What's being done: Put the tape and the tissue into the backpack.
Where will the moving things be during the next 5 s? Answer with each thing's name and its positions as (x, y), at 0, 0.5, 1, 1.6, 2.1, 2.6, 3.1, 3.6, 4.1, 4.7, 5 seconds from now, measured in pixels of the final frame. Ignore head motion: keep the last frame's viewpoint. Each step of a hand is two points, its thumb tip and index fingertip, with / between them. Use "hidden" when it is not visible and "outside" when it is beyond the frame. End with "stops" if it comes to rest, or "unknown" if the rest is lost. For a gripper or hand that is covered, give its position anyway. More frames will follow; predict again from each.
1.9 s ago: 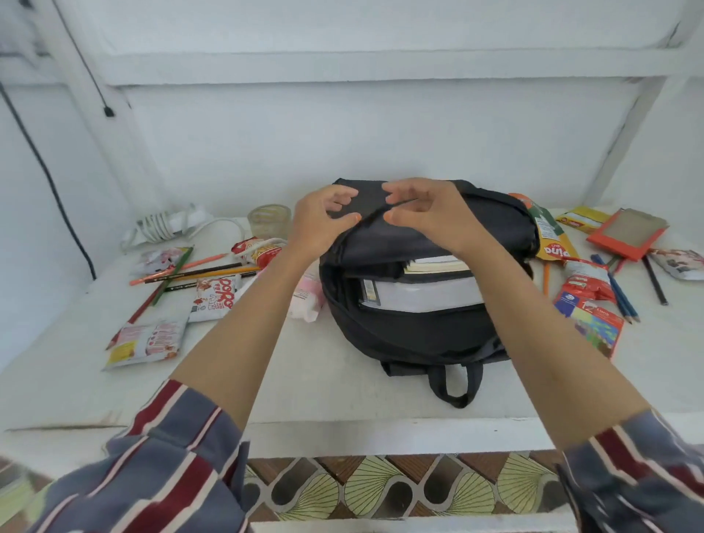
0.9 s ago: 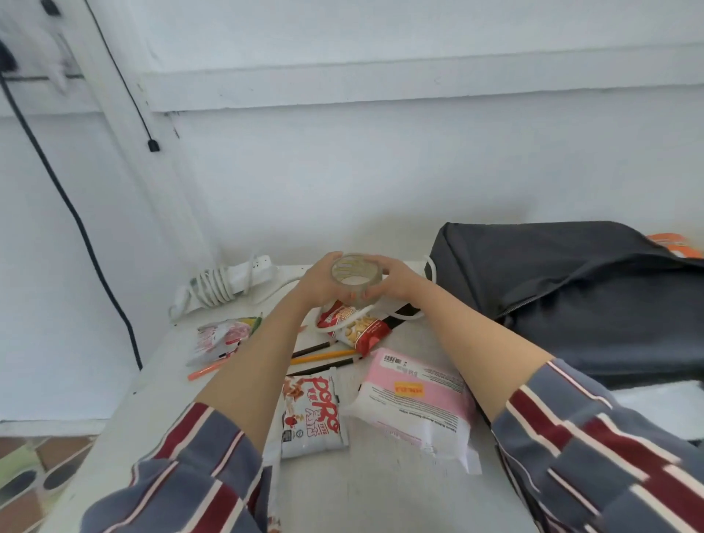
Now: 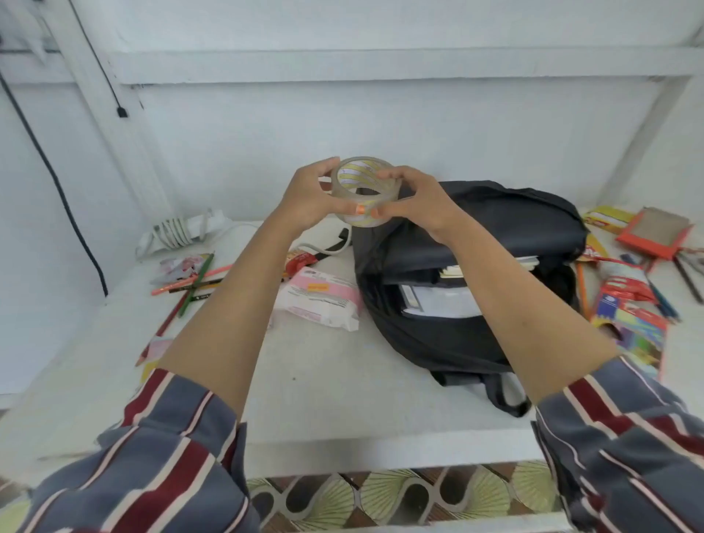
clear tape roll: (365, 191) (459, 265) (467, 303) (449, 284) (413, 261) (411, 258) (401, 246) (403, 250) hidden hidden hidden
black backpack: (468, 280) (468, 280) (456, 269) (462, 276) (462, 277) (463, 279) (465, 280) (466, 278) (468, 271) stops
left hand: (362, 210)/(341, 164) (425, 289)/(423, 235) (397, 280)/(427, 264) (426, 249)/(431, 220) (423, 237)/(429, 205) (423, 238)/(430, 206) (424, 236)/(430, 206) (423, 244)/(431, 221) (358, 269)/(354, 249) (299, 295)/(298, 284) (301, 297)/(304, 281)
right hand: (373, 216)/(375, 180) (474, 296)/(475, 258) (482, 326)/(478, 293) (462, 306)/(458, 273) (407, 276)/(431, 245) (413, 282)/(417, 277) (411, 269)/(416, 250) (428, 279)/(414, 259) (386, 299)/(382, 270) (327, 304)/(347, 283) (332, 316)/(344, 290)

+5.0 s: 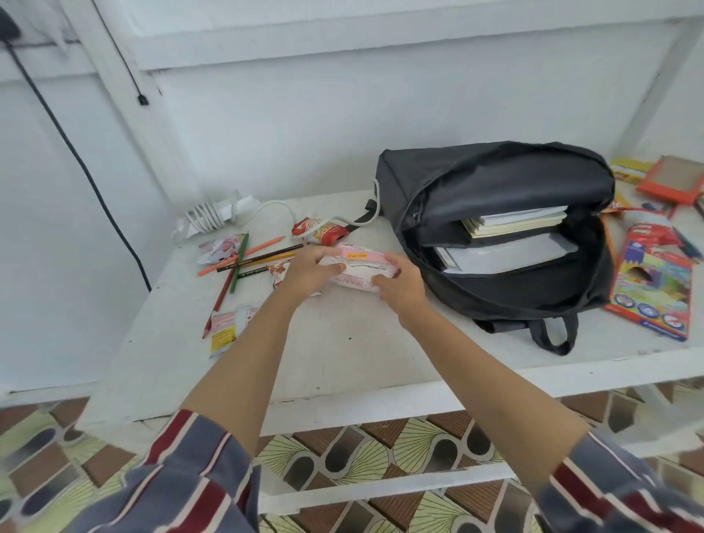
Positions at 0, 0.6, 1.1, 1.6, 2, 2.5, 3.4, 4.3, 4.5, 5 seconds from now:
pink and white tissue pack: (359, 267) (390, 238) (517, 232) (514, 252) (472, 231) (452, 226) (444, 227) (455, 232) stops
black backpack: (497, 229) (497, 229) (497, 229) (496, 229) (495, 234) (492, 236) (489, 235) (488, 235) (483, 234) (456, 230)
left hand: (343, 265)/(342, 250) (356, 224)/(360, 208) (446, 203)/(457, 186) (436, 216)/(462, 216) (453, 218)/(469, 190) (463, 208)/(470, 182) (464, 207)/(470, 188) (470, 224)/(473, 219) (479, 200)/(471, 211) (630, 233)/(640, 214)
right hand: (376, 280)/(383, 256) (401, 238)/(410, 227) (530, 240)/(529, 216) (523, 254)/(525, 236) (472, 241)/(482, 224) (444, 237)/(459, 216) (458, 242)/(452, 216) (475, 269)/(463, 231) (503, 265)/(481, 246) (643, 241)/(632, 216)

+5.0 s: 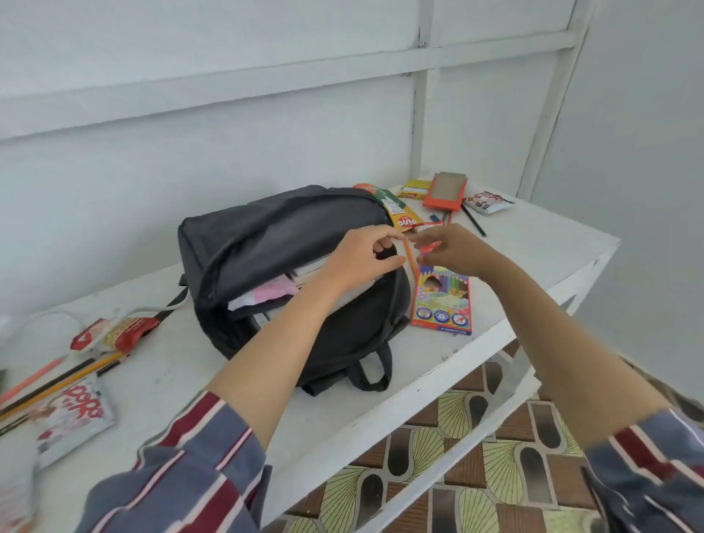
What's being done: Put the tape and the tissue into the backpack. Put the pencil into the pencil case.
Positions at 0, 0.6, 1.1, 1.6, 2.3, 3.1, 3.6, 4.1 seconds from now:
colorful pencil box sleeve: (443, 298) (443, 298) (438, 300) (436, 302) (442, 251) (439, 251) (439, 250) (455, 246)
red cardboard pencil tray: (445, 190) (445, 190) (445, 190) (445, 190) (445, 190) (448, 190) (448, 186) (469, 172)
left hand: (402, 259)/(405, 240) (460, 250)/(440, 229) (467, 274)/(420, 230) (463, 275)/(422, 233) (452, 225)/(431, 196) (445, 216)/(435, 205) (444, 214)/(435, 205) (461, 208)/(459, 199)
right hand: (417, 260)/(406, 239) (491, 251)/(482, 238) (475, 211)/(468, 200) (474, 208)/(467, 197) (482, 192)/(474, 183) (463, 181)/(462, 177) (458, 181)/(460, 171) (481, 165)/(480, 153)

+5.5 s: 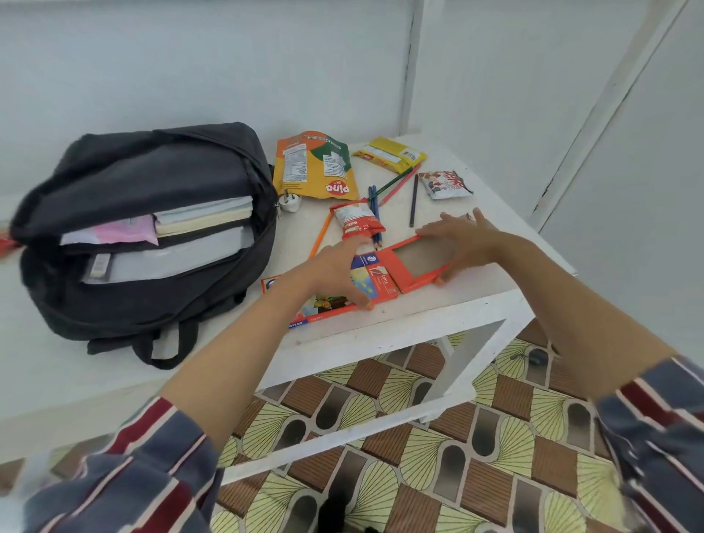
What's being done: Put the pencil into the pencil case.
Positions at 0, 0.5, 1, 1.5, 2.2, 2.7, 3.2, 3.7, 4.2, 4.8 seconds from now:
colorful pencil box sleeve: (332, 290) (334, 291) (334, 289) (334, 290) (340, 295) (346, 296) (346, 300) (353, 303) (363, 302) (371, 301)
red cardboard pencil tray: (424, 259) (424, 259) (416, 262) (430, 259) (422, 260) (428, 254) (428, 259) (430, 256) (431, 254) (416, 239)
left hand: (375, 305)/(369, 240) (379, 303)/(373, 239) (377, 304)/(375, 243) (379, 303)/(379, 244) (389, 301)/(384, 242) (396, 299)/(387, 240) (397, 302)/(387, 241) (407, 302)/(389, 241) (383, 276)/(380, 242) (392, 282)/(398, 262)
right hand: (433, 282)/(416, 230) (419, 285)/(408, 233) (403, 288)/(392, 235) (472, 255)/(475, 252) (449, 254)/(446, 247) (463, 254)/(456, 247) (454, 247)/(451, 238) (462, 241)/(485, 226) (443, 266)/(458, 264) (429, 267)/(448, 253)

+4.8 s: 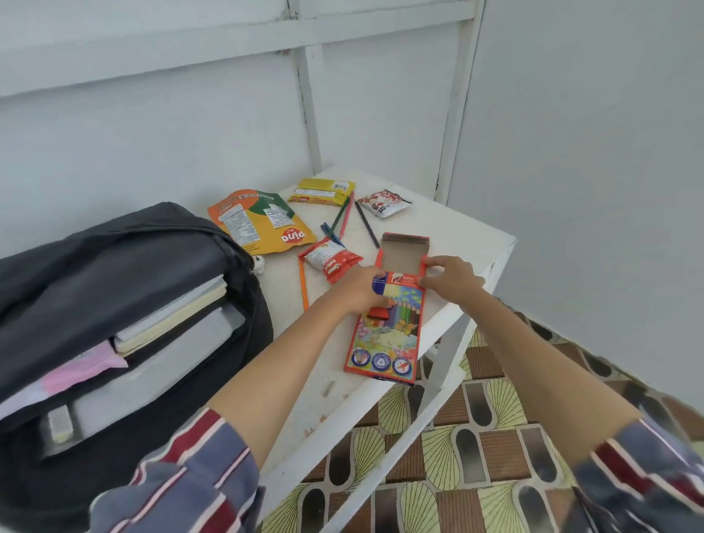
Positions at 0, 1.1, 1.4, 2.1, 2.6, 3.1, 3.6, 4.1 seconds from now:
orange pencil: (304, 285) (296, 296) (288, 286) (283, 286) (301, 235) (365, 224) (390, 219) (391, 222)
dark blue pencil: (333, 236) (333, 236) (338, 249) (344, 250) (347, 191) (422, 210) (422, 216) (424, 207)
left hand: (396, 301)/(388, 282) (301, 284)/(294, 261) (286, 274)/(281, 264) (283, 273)/(286, 273) (300, 232)/(309, 209) (363, 230)/(375, 201) (391, 223)/(399, 196) (393, 224)/(400, 202)
right hand: (416, 276)/(423, 259) (340, 252)/(336, 247) (337, 249)/(326, 247) (347, 255)/(329, 254) (345, 206)/(340, 202) (421, 212)/(420, 199) (413, 234)/(409, 212) (416, 230)/(415, 209)

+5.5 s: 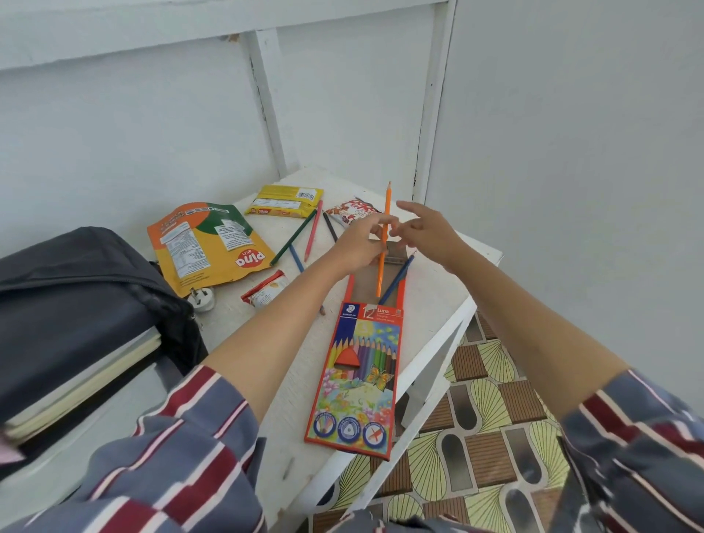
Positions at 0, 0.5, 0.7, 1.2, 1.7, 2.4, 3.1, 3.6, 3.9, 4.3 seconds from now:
orange pencil: (384, 241) (381, 242) (388, 245) (393, 263) (392, 290) stops
green pencil: (294, 237) (294, 237) (294, 237) (294, 237) (294, 237) (294, 237) (294, 237) (294, 223) (295, 219) (284, 203)
pink pencil: (313, 231) (313, 231) (313, 231) (313, 231) (313, 231) (313, 231) (313, 231) (310, 230) (311, 230) (310, 205)
left hand: (384, 244)/(396, 220) (382, 246)/(390, 217) (391, 248)/(395, 218) (372, 279)/(376, 252) (375, 284)/(380, 260) (377, 286)/(377, 254) (288, 228)/(300, 218) (290, 243)/(294, 230) (283, 239)/(296, 232) (277, 236)/(287, 222)
right hand: (393, 225)/(395, 202) (388, 242)/(390, 206) (385, 240)/(396, 192) (390, 250)/(394, 228) (385, 280)/(386, 270) (387, 277)/(386, 265) (351, 224)/(339, 223) (324, 238)/(303, 241) (317, 242)/(308, 247) (307, 213)/(299, 216)

